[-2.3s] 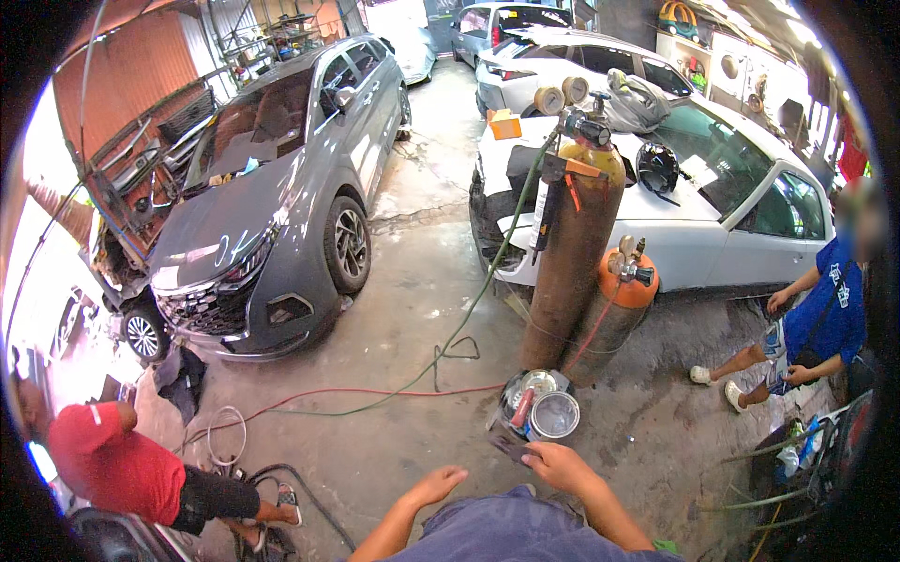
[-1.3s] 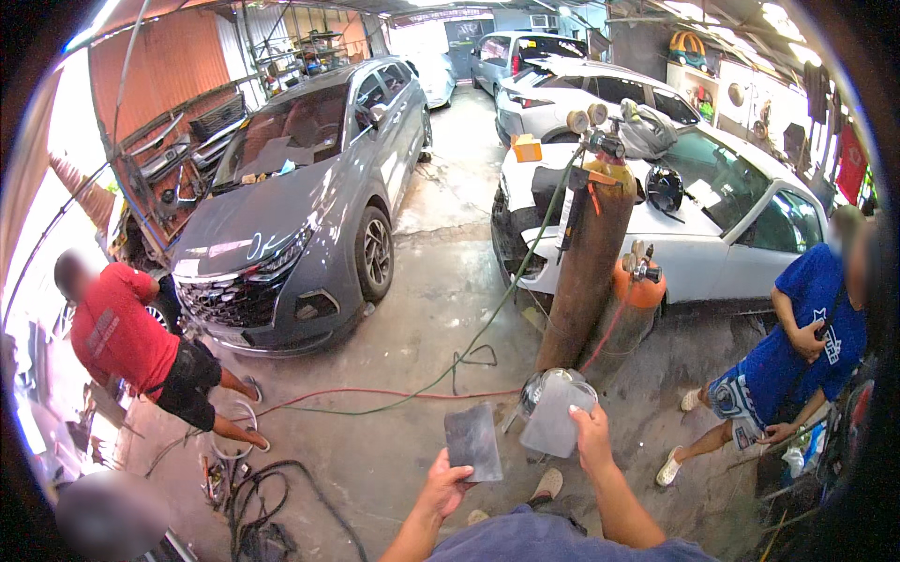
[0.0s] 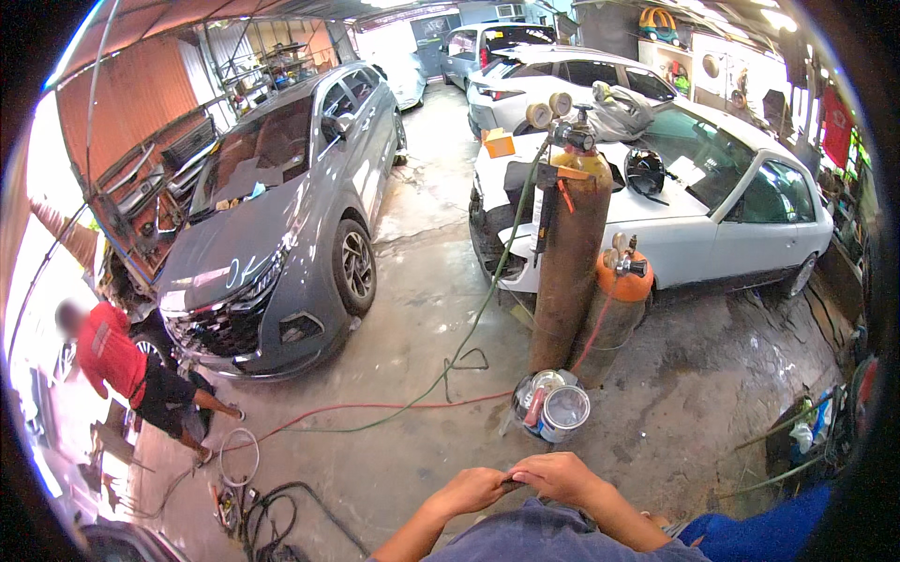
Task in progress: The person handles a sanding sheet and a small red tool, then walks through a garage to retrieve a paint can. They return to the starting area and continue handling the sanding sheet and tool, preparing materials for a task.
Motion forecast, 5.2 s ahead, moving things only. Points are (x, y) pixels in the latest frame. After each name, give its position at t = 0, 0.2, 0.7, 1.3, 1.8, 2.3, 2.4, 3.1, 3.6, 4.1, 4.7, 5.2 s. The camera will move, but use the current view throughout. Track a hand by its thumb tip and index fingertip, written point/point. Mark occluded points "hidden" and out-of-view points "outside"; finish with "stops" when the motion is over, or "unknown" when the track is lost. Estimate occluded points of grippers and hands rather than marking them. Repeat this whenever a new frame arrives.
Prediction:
dark metal putty spreader: (506, 482) (527, 463) (522, 405) (549, 380) (624, 396) (613, 403) (598, 397) (483, 438) (467, 437) (471, 436) (471, 428) (510, 430)
light silver putty spreader: (515, 481) (536, 461) (547, 383) (534, 336) (632, 343) (664, 344) (688, 352) (625, 361) (600, 349) (605, 346) (596, 370) (606, 398)
left hand: (517, 486)/(507, 485) (532, 470)/(525, 469) (516, 403)/(516, 408) (538, 373)/(542, 369) (621, 376)/(622, 385) (605, 378)/(610, 389) (588, 376)/(595, 384) (457, 431)/(473, 430) (442, 432)/(457, 429) (445, 428)/(460, 426) (452, 422)/(462, 420) (510, 431)/(507, 433)
right hand: (518, 479)/(517, 473) (545, 460)/(540, 455) (620, 396)/(616, 393) (610, 467)/(611, 466) (654, 372)/(663, 336) (674, 369)/(676, 357) (682, 369)/(683, 360) (636, 378)/(638, 363) (616, 358)/(610, 355) (617, 360)/(613, 352) (603, 377)/(611, 362) (615, 394)/(616, 388)

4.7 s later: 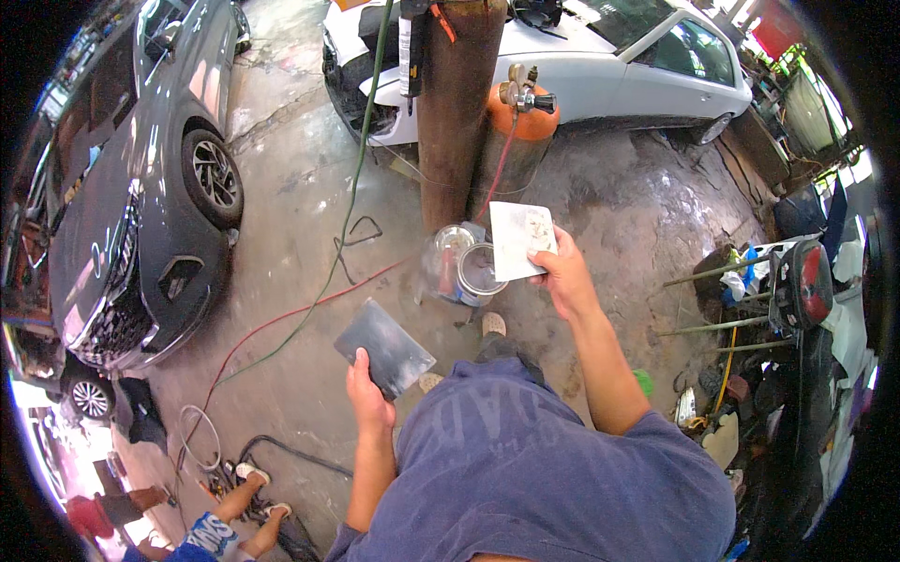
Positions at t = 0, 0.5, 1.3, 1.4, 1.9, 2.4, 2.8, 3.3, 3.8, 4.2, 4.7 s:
dark metal putty spreader: (384, 348) (430, 324) (470, 387) (468, 387) (485, 348) (500, 308) hidden hidden hidden hidden (499, 307)
light silver putty spreader: (522, 240) (529, 256) (491, 259) (497, 260) (496, 258) hidden hidden hidden hidden hidden (493, 283)
left hand: (359, 351)/(370, 341) (431, 327)/(427, 328) (461, 387)/(467, 383) (461, 386)/(467, 381) (494, 332)/(485, 331) (501, 312)/(495, 312) stops
right hand: (535, 250)/(539, 226) (540, 251)/(538, 244) (498, 251)/(488, 249) (500, 250)/(489, 245) (496, 250)/(490, 243) (481, 269)/(482, 268) (482, 275)/(484, 276) (488, 278)/(489, 277) (489, 290)/(487, 289) (478, 282)/(472, 284) (491, 272)/(494, 267)

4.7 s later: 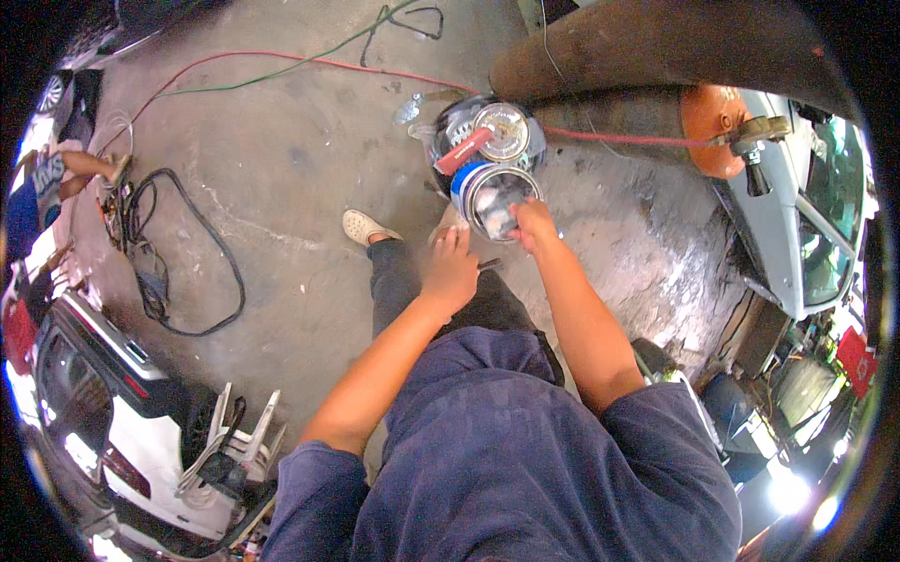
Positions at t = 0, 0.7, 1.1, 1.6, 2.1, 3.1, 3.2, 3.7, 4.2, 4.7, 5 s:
dark metal putty spreader: (482, 264) (507, 229) (526, 200) (331, 366) (349, 537) (372, 538) (360, 559) (363, 538) (364, 530) (363, 541) (358, 537)
light silver putty spreader: (501, 215) (598, 276) (573, 275) (406, 512) (390, 550) (422, 486) (421, 472) (362, 542) (337, 550) (336, 556) (339, 561)
left hand: (476, 271)/(468, 260) (505, 198)/(503, 188) (503, 207)/(517, 198) (288, 384)/(313, 332) (311, 543)/(324, 520) (347, 538)/(357, 531) (328, 560)/(341, 552) (335, 545)/(341, 525) (340, 537)/(343, 517) (336, 549)/(340, 530) (332, 546)/(336, 524)
right hand: (511, 205)/(518, 198) (621, 281)/(617, 257) (601, 293)/(598, 257) (505, 527)/(494, 541) (416, 524)/outside (437, 472)/(406, 506) (444, 464)/(415, 484) (404, 535)/(374, 553) (377, 546)/(347, 559) (375, 551)/outside (377, 556)/outside

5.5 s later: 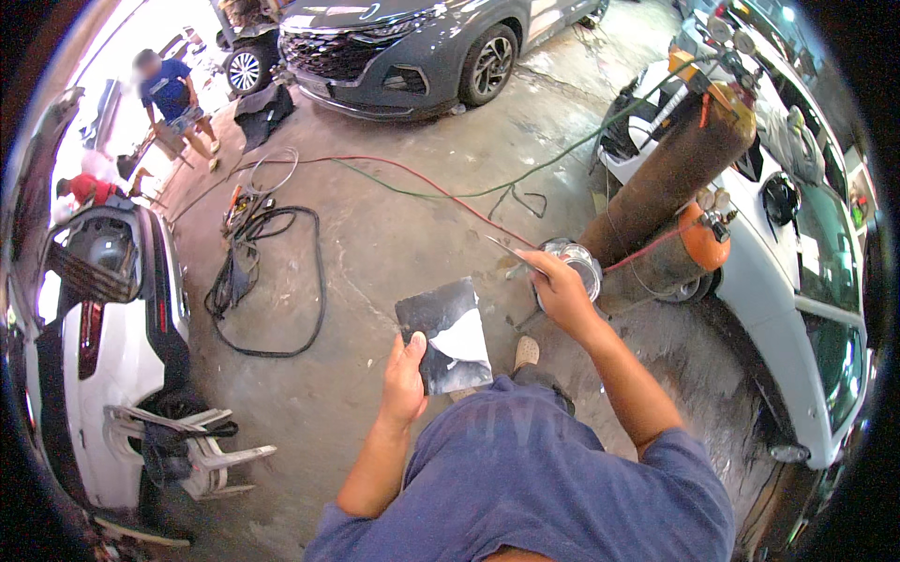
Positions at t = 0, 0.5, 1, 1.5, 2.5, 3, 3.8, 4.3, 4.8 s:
dark metal putty spreader: (444, 337) (454, 305) (461, 302) (455, 303) (453, 310) (473, 293) (482, 258) (453, 247) (463, 325)
light silver putty spreader: (512, 253) (489, 307) (492, 353) (513, 359) (544, 282) (539, 334) (511, 306) (539, 294) (532, 356)
left hand: (417, 333)/(433, 316) (437, 317)/(449, 312) (449, 305)/(453, 316) (434, 303)/(445, 293) (427, 306)/(442, 299) (447, 291)/(457, 278) (468, 269)/(473, 260) (440, 245)/(446, 238) (437, 322)/(446, 311)
right hand: (532, 281)/(519, 256) (509, 326)/(483, 312) (507, 369)/(481, 358) (510, 375)/(508, 329) (548, 306)/(543, 268) (534, 344)/(526, 311) (523, 332)/(498, 319) (544, 314)/(538, 292) (543, 348)/(512, 329)

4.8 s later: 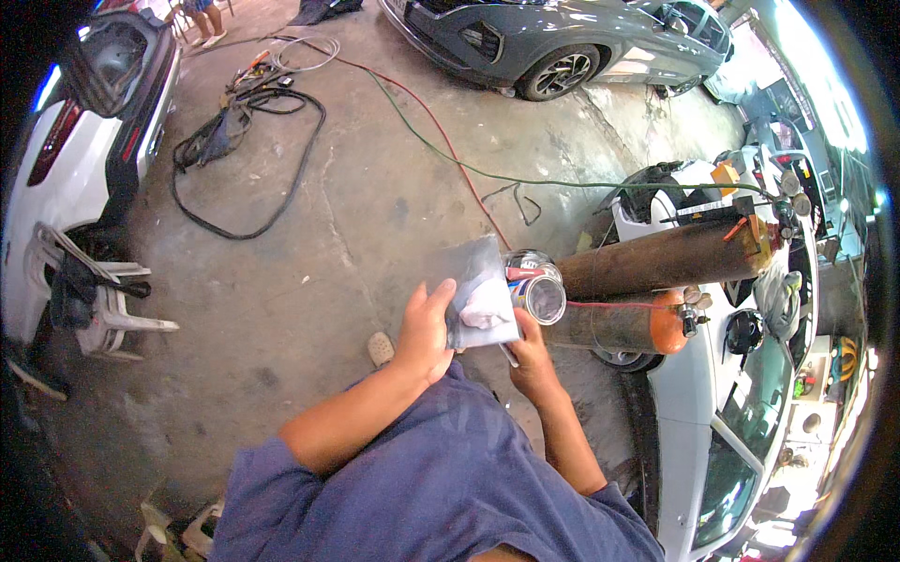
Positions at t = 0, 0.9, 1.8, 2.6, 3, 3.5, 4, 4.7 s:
dark metal putty spreader: (472, 292) (474, 270) (478, 270) (461, 241) (469, 241) (438, 254) (418, 268) (420, 288)
light silver putty spreader: (508, 351) (531, 333) (530, 332) (504, 325) (479, 332) (519, 269) (511, 276) (507, 303)
left hand: (450, 278)/(460, 270) (456, 261)/(461, 251) (461, 260)/(466, 249) (445, 223)/(455, 212) (456, 223)/(466, 214) (425, 227)/(438, 222) (414, 238)/(423, 234) (426, 264)/(430, 263)
right hand: (517, 348)/(504, 317) (525, 341)/(527, 311) (521, 334)/(529, 310) (514, 334)/(502, 312) (490, 339)/(477, 321) (532, 299)/(529, 272) (532, 301)/(532, 274) (530, 319)/(527, 292)

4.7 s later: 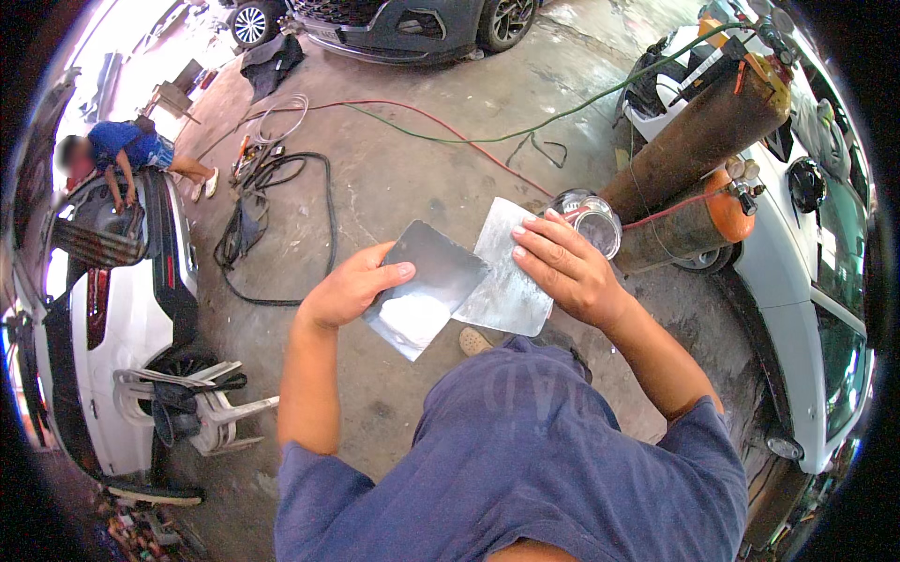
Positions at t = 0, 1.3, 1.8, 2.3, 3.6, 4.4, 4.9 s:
dark metal putty spreader: (423, 289) (455, 297) (432, 280) (457, 288) (468, 293) (514, 257) (521, 301)
light silver putty spreader: (508, 270) (499, 215) (490, 229) (486, 202) (504, 219) (490, 209) (493, 269)
left hand: (414, 267)/(427, 262) (439, 276)/(451, 267) (406, 270)/(421, 254) (426, 280)/(446, 268) (438, 288)/(456, 276) (498, 254)/(498, 250) (507, 302)/(509, 302)
right hand: (540, 276)/(522, 251) (530, 237)/(515, 210) (506, 233)/(510, 213) (509, 240)/(485, 217) (526, 229)/(519, 215) (545, 203)/(534, 212) (568, 224)/(568, 218)

